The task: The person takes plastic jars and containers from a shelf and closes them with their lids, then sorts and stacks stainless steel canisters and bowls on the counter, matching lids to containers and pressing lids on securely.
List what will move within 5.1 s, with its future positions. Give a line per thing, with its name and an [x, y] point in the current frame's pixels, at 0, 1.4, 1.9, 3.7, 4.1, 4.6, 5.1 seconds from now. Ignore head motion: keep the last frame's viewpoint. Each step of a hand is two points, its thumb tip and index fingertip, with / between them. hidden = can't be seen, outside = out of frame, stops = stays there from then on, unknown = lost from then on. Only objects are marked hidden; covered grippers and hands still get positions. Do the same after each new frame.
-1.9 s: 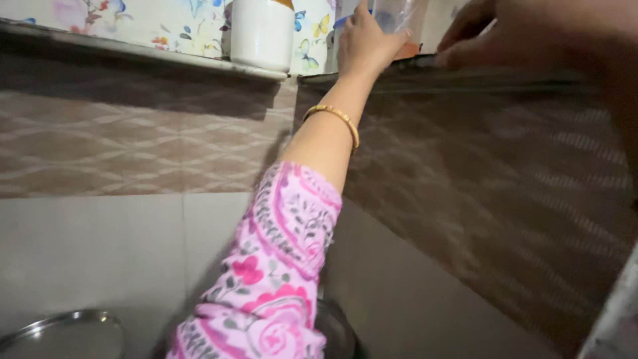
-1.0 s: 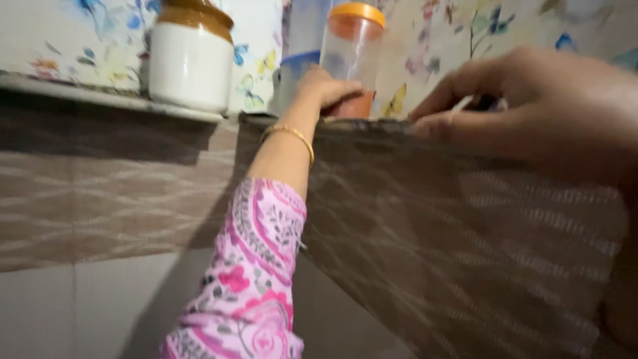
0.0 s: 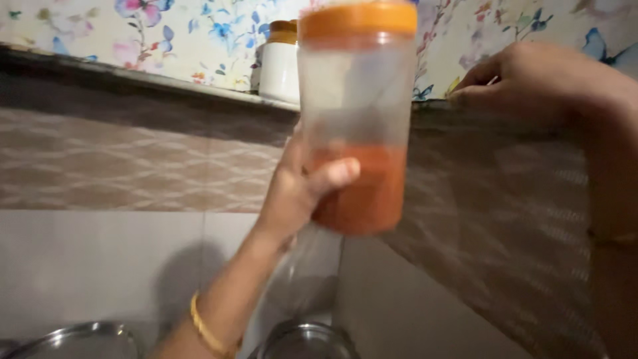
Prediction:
orange-lidded jar of red powder: [357, 120] outside outside hidden hidden hidden hidden
oval plastic container with blue lid: [355, 56] [355, 56] [355, 56] [355, 56] [355, 56] [370, 34] [375, 37]
left hand: [348, 170]/[337, 121] outside outside [389, 85]/[366, 51] [395, 73]/[381, 45] [400, 51]/[399, 25] [408, 48]/[405, 24]
right hand: [463, 98]/[476, 86] outside outside unknown

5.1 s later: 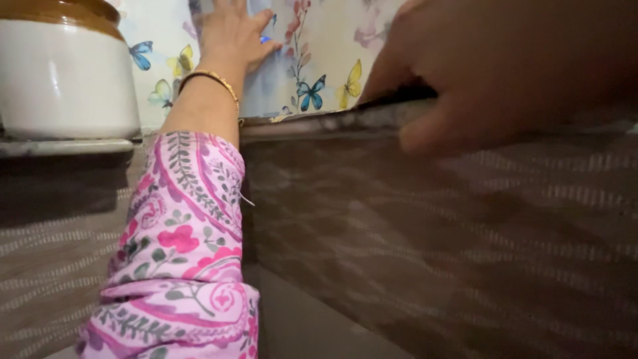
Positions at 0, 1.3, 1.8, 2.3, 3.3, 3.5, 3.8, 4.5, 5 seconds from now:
oval plastic container with blue lid: [231, 14] [188, 16] [70, 87] hidden hidden hidden hidden hidden hidden
left hand: [282, 42]/[270, 9] [228, 1]/outside [178, 50]/[70, 14] unknown
right hand: [419, 135]/[381, 91] [434, 139]/[407, 93] unknown

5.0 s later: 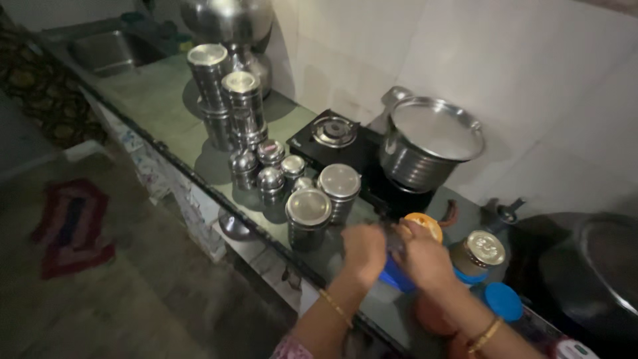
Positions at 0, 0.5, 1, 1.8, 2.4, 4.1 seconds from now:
left hand: [381, 245]/[378, 242] outside unknown
right hand: [394, 255]/[395, 224] outside unknown

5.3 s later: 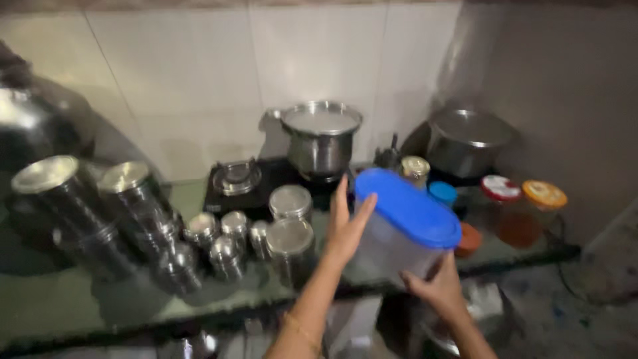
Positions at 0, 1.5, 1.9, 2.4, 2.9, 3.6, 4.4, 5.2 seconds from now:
oval plastic container with blue lid: [401, 227] [377, 251] [381, 251] [385, 255] [384, 243] [393, 251] [393, 251] hidden
tall steel canister: [66, 199] [66, 199] [66, 199] [66, 199] [66, 199] [66, 199] [66, 199] [75, 228]
small steel canister lid: [47, 174] [47, 174] [47, 174] [47, 174] [47, 174] [47, 174] [47, 174] [66, 203]
left hand: [375, 204]/[350, 181] [363, 259]/[349, 242] [368, 263]/[352, 241] [371, 271]/[361, 251] [365, 262]/[350, 244] [258, 243]/[271, 207] outside/[42, 280] [21, 249]/[8, 204]
right hand: [405, 283]/[431, 243] [400, 259]/[400, 246] [406, 257]/[405, 249] [405, 255]/[410, 256] [423, 260]/[436, 252] [277, 275]/[278, 233] outside/[110, 339] [61, 220]/[99, 204]

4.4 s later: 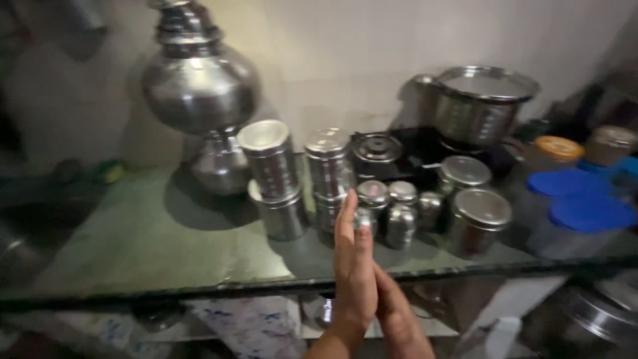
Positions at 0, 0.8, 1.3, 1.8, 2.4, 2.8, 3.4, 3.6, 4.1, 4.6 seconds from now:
tall steel canister: [270, 163] [280, 168] [269, 160] [214, 194] [217, 215] [211, 216] stops
small steel canister lid: [263, 135] [278, 145] [261, 138] [203, 175] [205, 197] [190, 194] [184, 181] [171, 169] [137, 213] [152, 216]
left hand: [363, 228]/[352, 195] [262, 180]/[238, 142] [240, 162]/[236, 127] [189, 196]/[183, 166] [196, 219]/[186, 189] [200, 221]/[184, 192] [188, 220]/[175, 188] [156, 195]/[153, 180] [121, 214]/[129, 214] [138, 214]/[138, 215]
right hand: [382, 293]/[366, 260] [300, 156]/[313, 148] [270, 143]/[291, 136] [211, 179]/[231, 169] [199, 200]/[224, 181] [178, 214]/[182, 176] [171, 195]/[185, 160] [154, 168]/[179, 147] [144, 204]/[146, 207] [161, 212]/[166, 211]

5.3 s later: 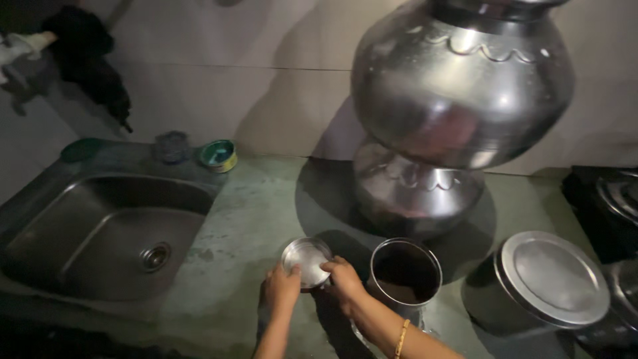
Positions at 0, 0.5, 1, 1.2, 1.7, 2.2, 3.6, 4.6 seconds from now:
small steel canister lid: [306, 262] [322, 270] [322, 270] [322, 270] [322, 270] [322, 270] [322, 270] hidden
wide steel canister: [528, 294] [528, 294] [535, 291] [532, 292] [549, 293] [580, 287] [528, 289] [554, 263]
wide steel canister lid: [553, 278] [553, 278] [540, 274] [537, 275] [551, 278] [572, 220] [503, 222] [598, 197]
left hand: [299, 264]/[282, 261] [498, 263]/[470, 222] [552, 244]/[523, 229] [550, 240]/[522, 234] [556, 235]/[534, 230] [585, 208]/[563, 184] [495, 271]/[491, 246] outside/[634, 206]
right hand: [322, 264]/[326, 255] [511, 289]/[542, 229] [570, 320]/[621, 266] [568, 321]/[608, 269] [577, 326]/[610, 279] [633, 252]/outside [527, 228]/[521, 236] outside

